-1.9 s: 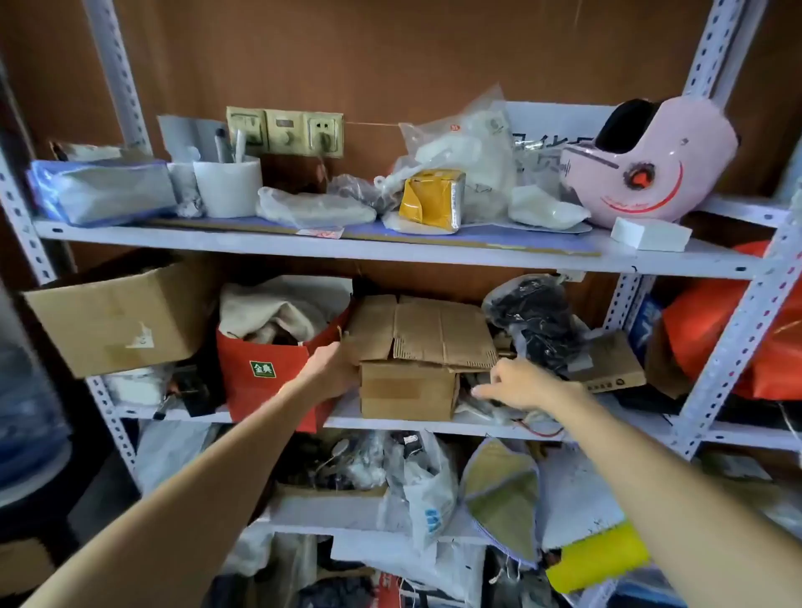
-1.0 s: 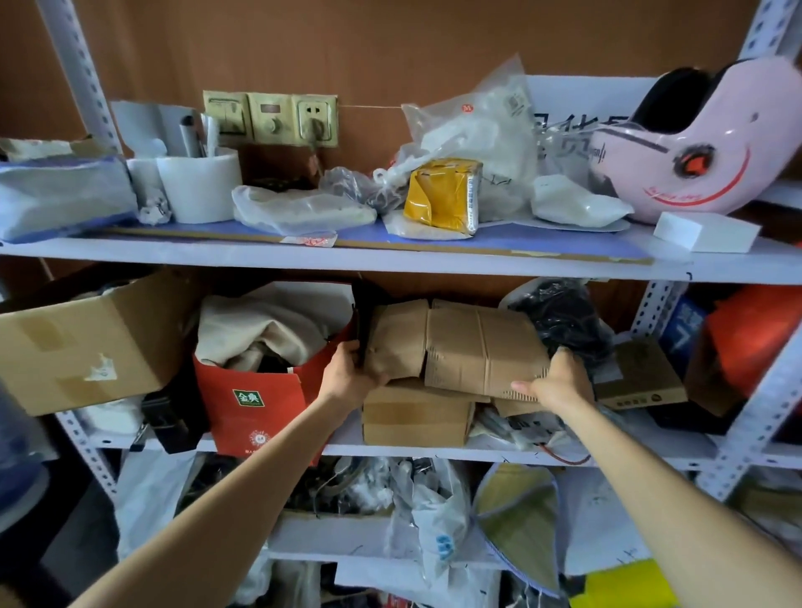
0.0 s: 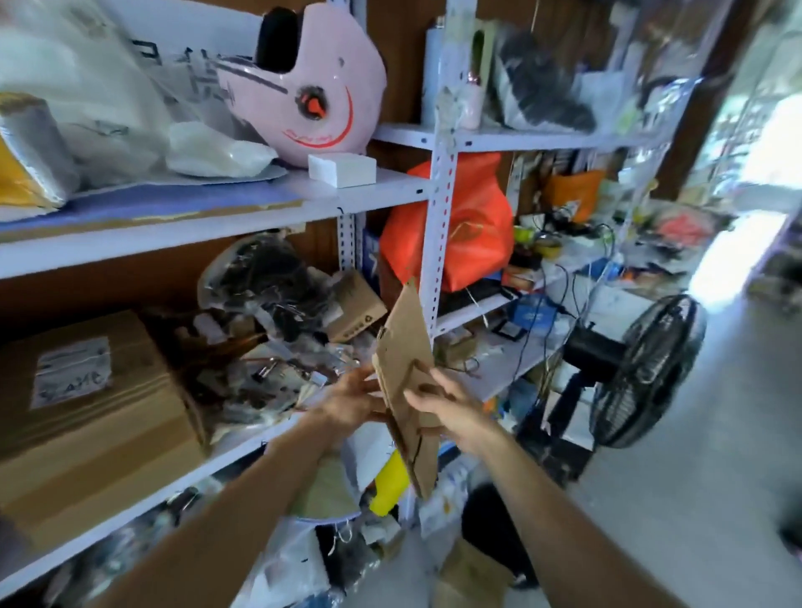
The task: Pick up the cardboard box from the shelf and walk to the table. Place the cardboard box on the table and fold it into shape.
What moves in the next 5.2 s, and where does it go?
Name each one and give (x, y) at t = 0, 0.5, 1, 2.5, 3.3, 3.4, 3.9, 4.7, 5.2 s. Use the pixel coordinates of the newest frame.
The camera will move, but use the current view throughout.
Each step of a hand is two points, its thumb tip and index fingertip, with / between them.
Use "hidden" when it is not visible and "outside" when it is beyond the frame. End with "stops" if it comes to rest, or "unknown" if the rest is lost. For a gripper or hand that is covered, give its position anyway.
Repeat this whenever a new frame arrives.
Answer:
brown cardboard box: (407, 382) (518, 411) (793, 508) hidden hidden hidden hidden hidden hidden
left hand: (387, 414)/(397, 381) (474, 437)/(485, 400) (672, 454)/(675, 437) unknown
right hand: (401, 396)/(409, 370) (571, 458)/(582, 482) outside unknown

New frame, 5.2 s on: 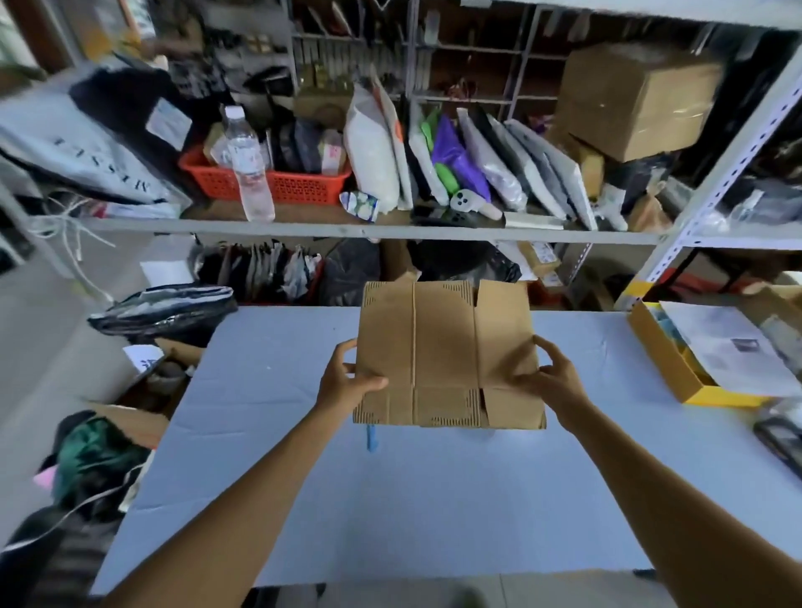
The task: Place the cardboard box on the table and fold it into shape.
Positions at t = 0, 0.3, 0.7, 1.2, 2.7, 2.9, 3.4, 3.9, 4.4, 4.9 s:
brown cardboard box: (447, 355) (451, 343) (449, 335) (446, 349) (442, 369) (441, 366) (446, 368) (450, 372) stops
left hand: (389, 381)/(362, 341) (403, 368)/(372, 334) (419, 361)/(387, 327) (396, 355)/(381, 329) (389, 355)/(387, 328) (391, 348)/(387, 320) (403, 340)/(395, 340) (408, 345)/(401, 349) (408, 366)/(391, 328) (408, 365)/(403, 350)
right hand: (510, 378)/(528, 340) (492, 346)/(510, 332) (475, 343)/(497, 329) (477, 352)/(481, 325) (479, 357)/(478, 318) (475, 356)/(482, 309) (486, 332)/(477, 333) (490, 346)/(484, 347) (488, 365)/(494, 320) (491, 358)/(487, 343)

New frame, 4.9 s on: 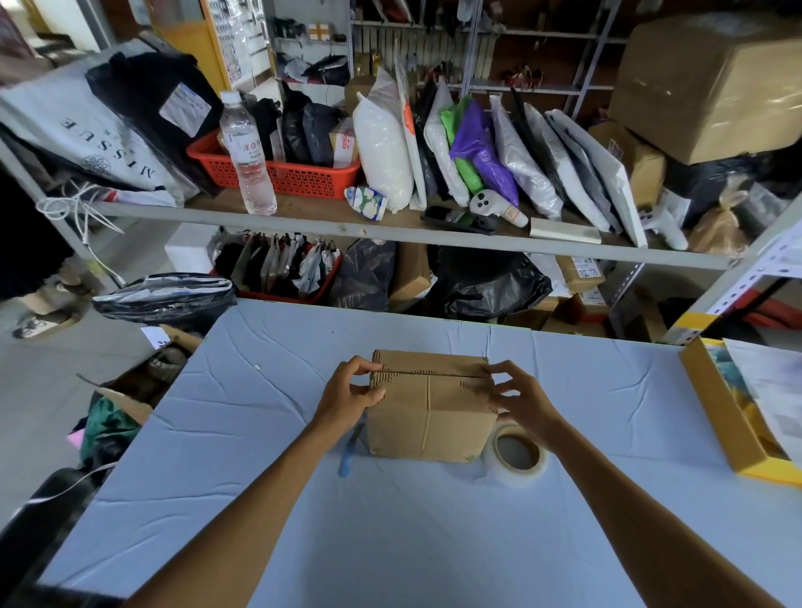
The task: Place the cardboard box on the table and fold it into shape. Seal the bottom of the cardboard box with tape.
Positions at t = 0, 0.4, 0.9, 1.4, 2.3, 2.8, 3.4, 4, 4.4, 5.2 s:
brown cardboard box: (430, 405) (429, 407) (431, 399) (433, 388) (442, 392) (445, 392) (441, 390) (421, 403) stops
roll of clear tape: (515, 455) (515, 455) (515, 455) (515, 455) (515, 455) (515, 455) (516, 450) (562, 373) (490, 387) (477, 409)
left hand: (383, 389)/(379, 371) (384, 385)/(379, 377) (385, 383)/(381, 378) (391, 377)/(383, 366) (392, 375)/(389, 364) (394, 368)/(387, 339) (394, 391)/(383, 361) (420, 353)/(417, 318) (484, 383)/(480, 323) (426, 372)/(428, 350)
right hand: (481, 393)/(479, 374) (483, 389)/(486, 386) (479, 386)/(489, 387) (481, 384)/(485, 380) (484, 381)/(492, 372) (504, 365)/(509, 350) (507, 487)/(506, 459) (566, 349)/(557, 355) (486, 343)/(478, 346) (460, 356)/(472, 380)

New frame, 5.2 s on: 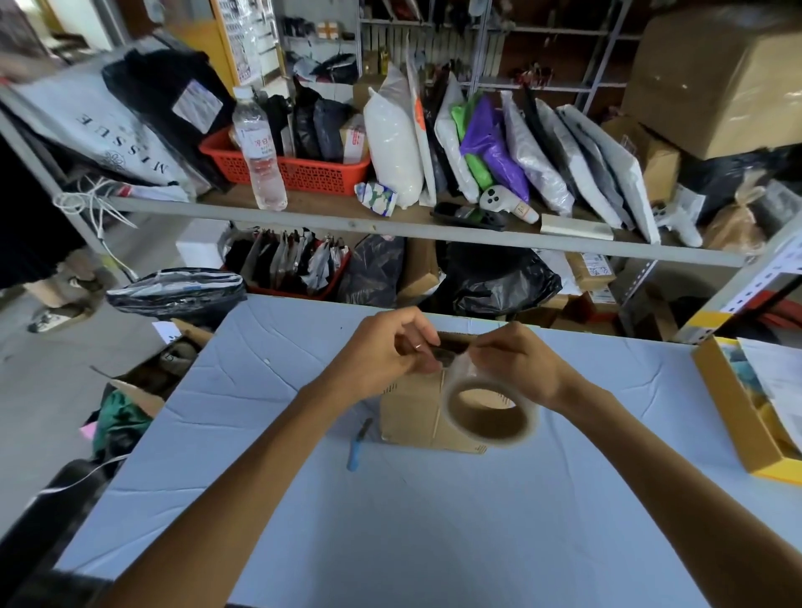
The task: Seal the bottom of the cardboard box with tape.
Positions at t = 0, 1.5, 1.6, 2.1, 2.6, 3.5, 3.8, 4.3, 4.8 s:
roll of clear tape: (489, 401) (509, 408) (509, 403) (474, 414) (481, 397) (482, 389) (519, 379) (543, 391) (562, 387)
left hand: (437, 365)/(439, 343) (428, 385)/(428, 362) (437, 385)/(430, 368) (404, 401)/(387, 372) (408, 373)/(408, 355) (411, 371)/(418, 364) (401, 352)/(421, 352) (409, 350)/(409, 345) (388, 355)/(392, 352)
right hand: (471, 349)/(484, 373) (466, 359)/(460, 368) (467, 361)/(460, 368) (435, 373)/(425, 375) (445, 359)/(434, 364) (456, 387)/(459, 368) (472, 373)/(517, 377) (506, 380)/(538, 384) (518, 372)/(557, 378)

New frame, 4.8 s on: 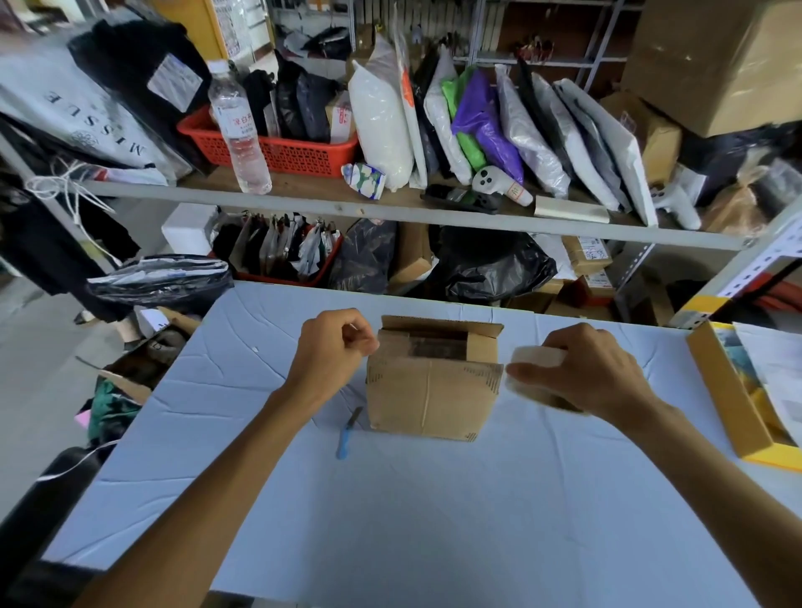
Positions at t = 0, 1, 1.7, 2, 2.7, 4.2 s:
brown cardboard box: (431, 380) (431, 380) (431, 380) (431, 380) (434, 371) (437, 356)
left hand: (372, 345)/(374, 343) (381, 360)/(371, 356) (367, 356)/(371, 351) (376, 352)/(373, 353) (378, 353)/(373, 350) (390, 340)/(382, 310)
right hand: (505, 362)/(545, 368) (528, 366)/(536, 368) (492, 364)/(534, 370) (494, 354)/(534, 348) (498, 364)/(521, 346) (494, 344)/(499, 340)

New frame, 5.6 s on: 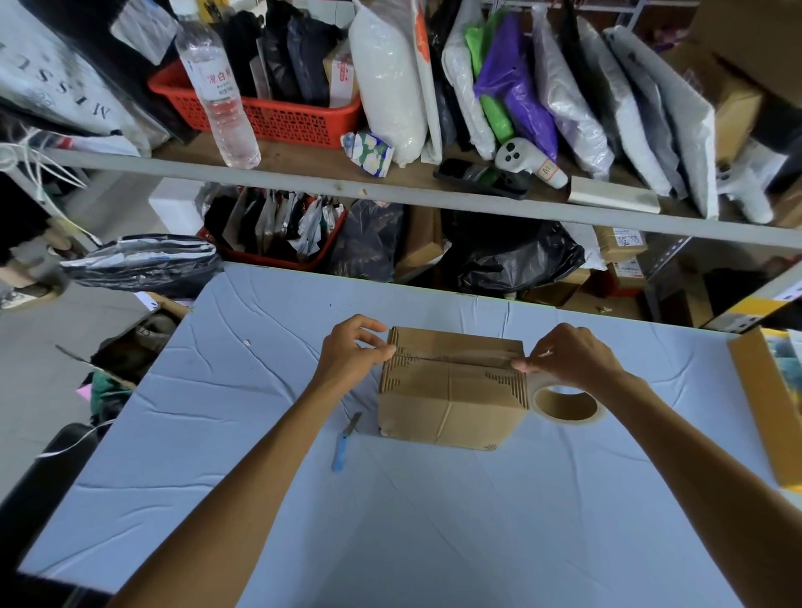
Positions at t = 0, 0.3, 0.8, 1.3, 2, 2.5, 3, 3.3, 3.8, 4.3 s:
brown cardboard box: (451, 387) (451, 388) (452, 389) (440, 389) (437, 384) (447, 383) (446, 374) (444, 371) (443, 367) (440, 366)
roll of clear tape: (566, 396) (566, 402) (562, 399) (551, 395) (549, 401) (569, 439) (559, 472) (559, 460) (547, 480) (534, 498)
left hand: (393, 342)/(383, 330) (390, 355)/(389, 355) (396, 351)/(383, 348) (405, 346)/(381, 347) (483, 377)/(492, 361) (496, 390)/(512, 377) (489, 413)/(502, 378) (486, 408)/(493, 374) (471, 396)/(481, 377) (463, 397)/(477, 376)
right hand: (508, 357)/(528, 361) (509, 362)/(527, 367) (507, 361)/(524, 365) (527, 363)/(533, 366) (520, 370)/(523, 373) (519, 403)/(535, 392) (520, 426)/(524, 430) (547, 425)/(534, 415) (529, 441)/(529, 442) (525, 452)/(518, 458)

